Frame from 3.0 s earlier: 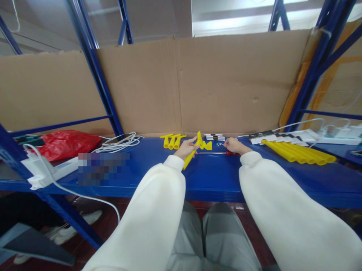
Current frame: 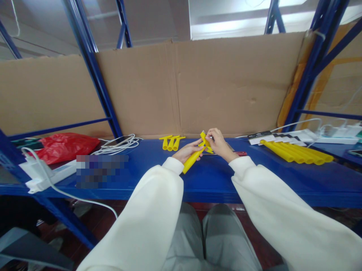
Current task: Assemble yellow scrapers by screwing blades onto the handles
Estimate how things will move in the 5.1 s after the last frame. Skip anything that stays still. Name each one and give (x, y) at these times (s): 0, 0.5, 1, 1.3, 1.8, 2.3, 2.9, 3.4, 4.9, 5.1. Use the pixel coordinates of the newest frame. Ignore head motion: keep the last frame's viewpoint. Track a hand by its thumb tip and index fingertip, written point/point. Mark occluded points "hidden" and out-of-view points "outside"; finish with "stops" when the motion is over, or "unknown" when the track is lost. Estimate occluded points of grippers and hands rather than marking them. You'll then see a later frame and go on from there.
yellow plastic scraper: (196, 155) (196, 155) (195, 155) (195, 155) (196, 155) (196, 156) (196, 155) (196, 155) (186, 152) (186, 153)
red-handled screwdriver: (239, 154) (239, 154) (239, 154) (239, 154) (239, 154) (239, 154) (239, 154) (239, 154) (219, 154) (220, 154)
left hand: (205, 148)/(204, 137) (205, 147)/(205, 137) (204, 148)/(204, 138) (205, 147)/(204, 137) (205, 148)/(205, 137) (206, 149)/(207, 138) (206, 149)/(207, 138) (205, 148)/(205, 137) (190, 147)/(187, 137) (191, 146)/(187, 138)
right hand: (207, 136)/(207, 139) (206, 136)/(205, 138) (205, 138)/(204, 140) (205, 138)/(204, 140) (204, 136)/(207, 136) (204, 139)/(206, 140) (205, 139)/(207, 141) (203, 138)/(207, 142) (222, 156)/(226, 154) (222, 158)/(227, 156)

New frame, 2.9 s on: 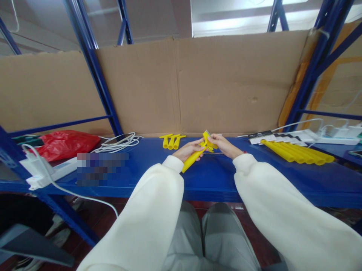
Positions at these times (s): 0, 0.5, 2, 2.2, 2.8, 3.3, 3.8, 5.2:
yellow plastic scraper: (196, 154) (196, 154) (186, 151) stops
red-handled screwdriver: (219, 154) (219, 154) (220, 153) (220, 153) (220, 144) stops
left hand: (206, 148)/(207, 137) (205, 147)/(205, 136) (191, 145)/(187, 136) (191, 145)/(187, 137) (192, 146)/(188, 137) (192, 147)/(188, 137) (194, 146)/(188, 137) (193, 145)/(192, 137)
right hand: (206, 138)/(208, 140) (203, 137)/(207, 141) (223, 155)/(226, 153) (222, 157)/(227, 155) (223, 148)/(227, 145) (223, 147)/(228, 145) (223, 147)/(228, 145) (224, 151)/(228, 147)

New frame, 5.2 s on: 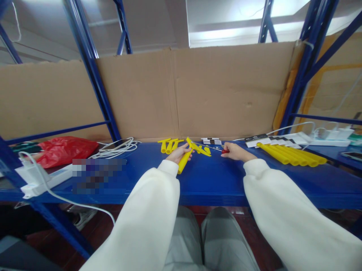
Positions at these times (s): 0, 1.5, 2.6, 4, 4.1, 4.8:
left hand: (191, 149)/(190, 141) (189, 152)/(185, 142) stops
right hand: (221, 155)/(225, 150) (219, 152)/(222, 154) (216, 155)/(222, 153) (217, 151)/(220, 154) (216, 151)/(219, 153) (215, 152)/(217, 152)

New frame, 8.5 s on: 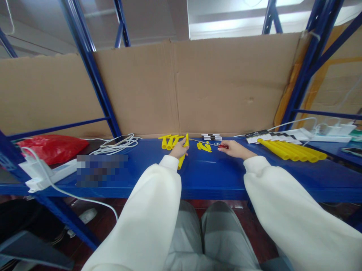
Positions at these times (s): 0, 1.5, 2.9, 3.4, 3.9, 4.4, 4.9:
red-handled screwdriver: (215, 145) (216, 145) (222, 149) stops
right hand: (218, 148)/(221, 150) (219, 148)/(221, 147) (230, 148)/(228, 149) (229, 151)/(227, 151) (221, 144)/(218, 141) (212, 138)/(212, 135) (212, 137)/(213, 132)

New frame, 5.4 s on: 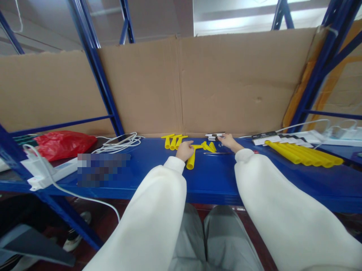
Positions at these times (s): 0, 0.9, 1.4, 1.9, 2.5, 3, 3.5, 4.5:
yellow plastic scraper: (192, 155) (192, 155) (189, 155) (183, 145) (184, 146) (180, 145) (177, 143) (186, 143)
black and white cardboard sleeve: (216, 133) (215, 132) (213, 131) (213, 128) (204, 133) (201, 136) (199, 140) (196, 141)
left hand: (190, 146)/(194, 141) (195, 147)/(191, 143) (193, 152)/(188, 143) (184, 139)/(184, 137) (185, 139)/(180, 134) unknown

